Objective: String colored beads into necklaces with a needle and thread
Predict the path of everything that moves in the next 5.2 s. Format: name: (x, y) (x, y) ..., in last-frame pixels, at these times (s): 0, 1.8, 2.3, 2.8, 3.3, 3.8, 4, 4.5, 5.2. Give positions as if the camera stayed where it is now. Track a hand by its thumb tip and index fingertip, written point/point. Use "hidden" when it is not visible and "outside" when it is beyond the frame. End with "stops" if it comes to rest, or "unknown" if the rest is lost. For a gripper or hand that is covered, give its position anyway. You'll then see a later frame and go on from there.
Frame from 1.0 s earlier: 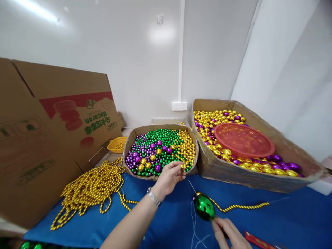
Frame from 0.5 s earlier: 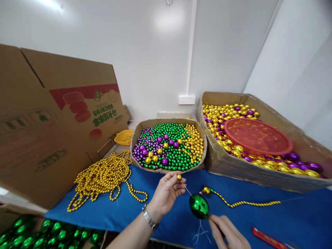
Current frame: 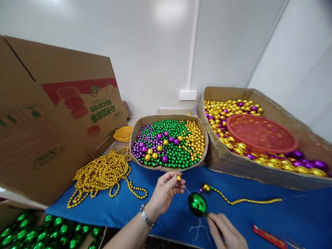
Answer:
long threaded needle: hidden (252, 213) (225, 205) (209, 201) (198, 197) (196, 199) (197, 203) (203, 198) (194, 187)
large green bead: hidden (215, 203) (195, 183) (192, 183) stops
small gold bead: (179, 178) hidden hidden (192, 197) stops
large purple bead: (165, 158) (165, 158) (165, 158) (169, 164) (173, 171) (180, 179) (184, 186) (196, 189) (203, 198)
partly strung gold bead necklace: (238, 201) (230, 202) (240, 197) stops
left hand: (178, 176)/(180, 174) (226, 222)/(228, 203) (198, 191)/(202, 176) (168, 160)/(170, 157) (170, 166)/(174, 162) (179, 177)/(181, 171) (185, 185)/(186, 177) (181, 168)/(182, 163) (182, 167)/(183, 165)

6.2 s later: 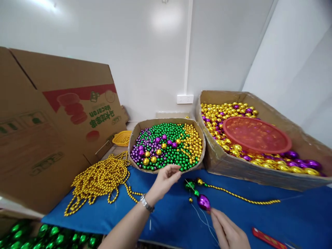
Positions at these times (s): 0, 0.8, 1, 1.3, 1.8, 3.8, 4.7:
long threaded needle: (191, 187) (186, 181) (187, 180) (187, 184) hidden (191, 178) (180, 183)
large purple bead: (203, 203) (202, 201) (203, 200) (202, 202) (200, 201) (210, 208) (203, 207)
small green bead: (197, 193) (195, 192) (196, 191) (195, 192) (193, 192) (204, 198) (195, 198)
large gold bead: hidden hidden (172, 159) (176, 172) (186, 184) (198, 188) (186, 189)
left hand: (181, 173)/(181, 166) (164, 154)/(165, 150) (170, 158)/(171, 154) (173, 168)/(178, 164) (188, 186)/(187, 175) (171, 158)/(172, 157) (177, 178)/(177, 175)
right hand: (215, 219)/(207, 210) (214, 219)/(207, 209) (214, 217)/(207, 208) (213, 218)/(206, 209) (212, 217)/(206, 209) (217, 214)/(211, 202) (211, 212)/(206, 202)

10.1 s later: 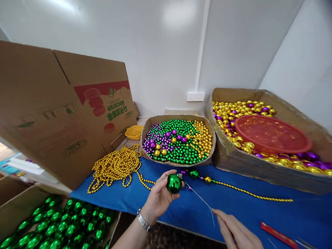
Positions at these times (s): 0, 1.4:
large green bead: (174, 183) (185, 197)
left hand: (169, 179)/(174, 171) (189, 203)/(187, 183)

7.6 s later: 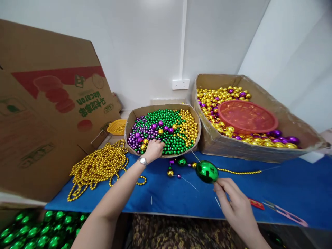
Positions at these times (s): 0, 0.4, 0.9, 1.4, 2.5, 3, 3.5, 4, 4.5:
long threaded needle: (196, 157) (196, 158) (193, 159) (196, 158) (187, 162) (183, 167) (193, 170) (203, 172) (215, 175)
large green bead: (207, 172) (206, 173) (205, 174) (207, 173) (199, 175) (194, 179) (192, 180) (198, 187) (206, 195)
small gold bead: hidden hidden hidden hidden (179, 150) (175, 158) (186, 171) (200, 183) (212, 194)
left hand: (163, 147)/(163, 148) (163, 147)/(165, 147) (163, 147)/(164, 146) (175, 136)/(177, 136) (176, 147)/(178, 146) (174, 157)/(175, 155) (186, 172)/(184, 168) (199, 171)/(201, 172) (219, 209)/(216, 182)
right hand: (216, 185)/(214, 188) (216, 187)/(213, 189) (213, 187)/(209, 185) (215, 187)/(211, 183) (209, 189)/(205, 185) (205, 192)/(200, 187) (199, 188)/(197, 185) (201, 183)/(195, 177) (216, 183)/(210, 179)

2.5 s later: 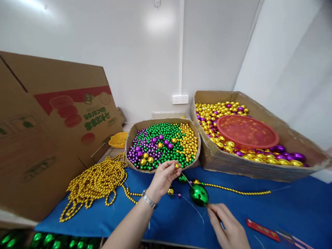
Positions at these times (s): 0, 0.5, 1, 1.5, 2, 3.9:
long threaded needle: (187, 180) (182, 185) (192, 188) (204, 191) (216, 195) (234, 181)
large green bead: (199, 195) (194, 199) (192, 200) (198, 209) (208, 219) (153, 188)
small gold bead: (177, 166) (172, 175) (184, 190) (199, 205) (214, 219) (163, 196)
left hand: (175, 163)/(177, 161) (172, 174)/(173, 172) (185, 190)/(184, 185) (198, 190)/(201, 191) (223, 238)/(219, 204) (165, 143)/(165, 140)
right hand: (210, 212)/(206, 206) (206, 216)/(201, 209) (201, 210)/(198, 207) (202, 204)/(196, 197) (218, 205)/(211, 200) (237, 202)/(230, 196)

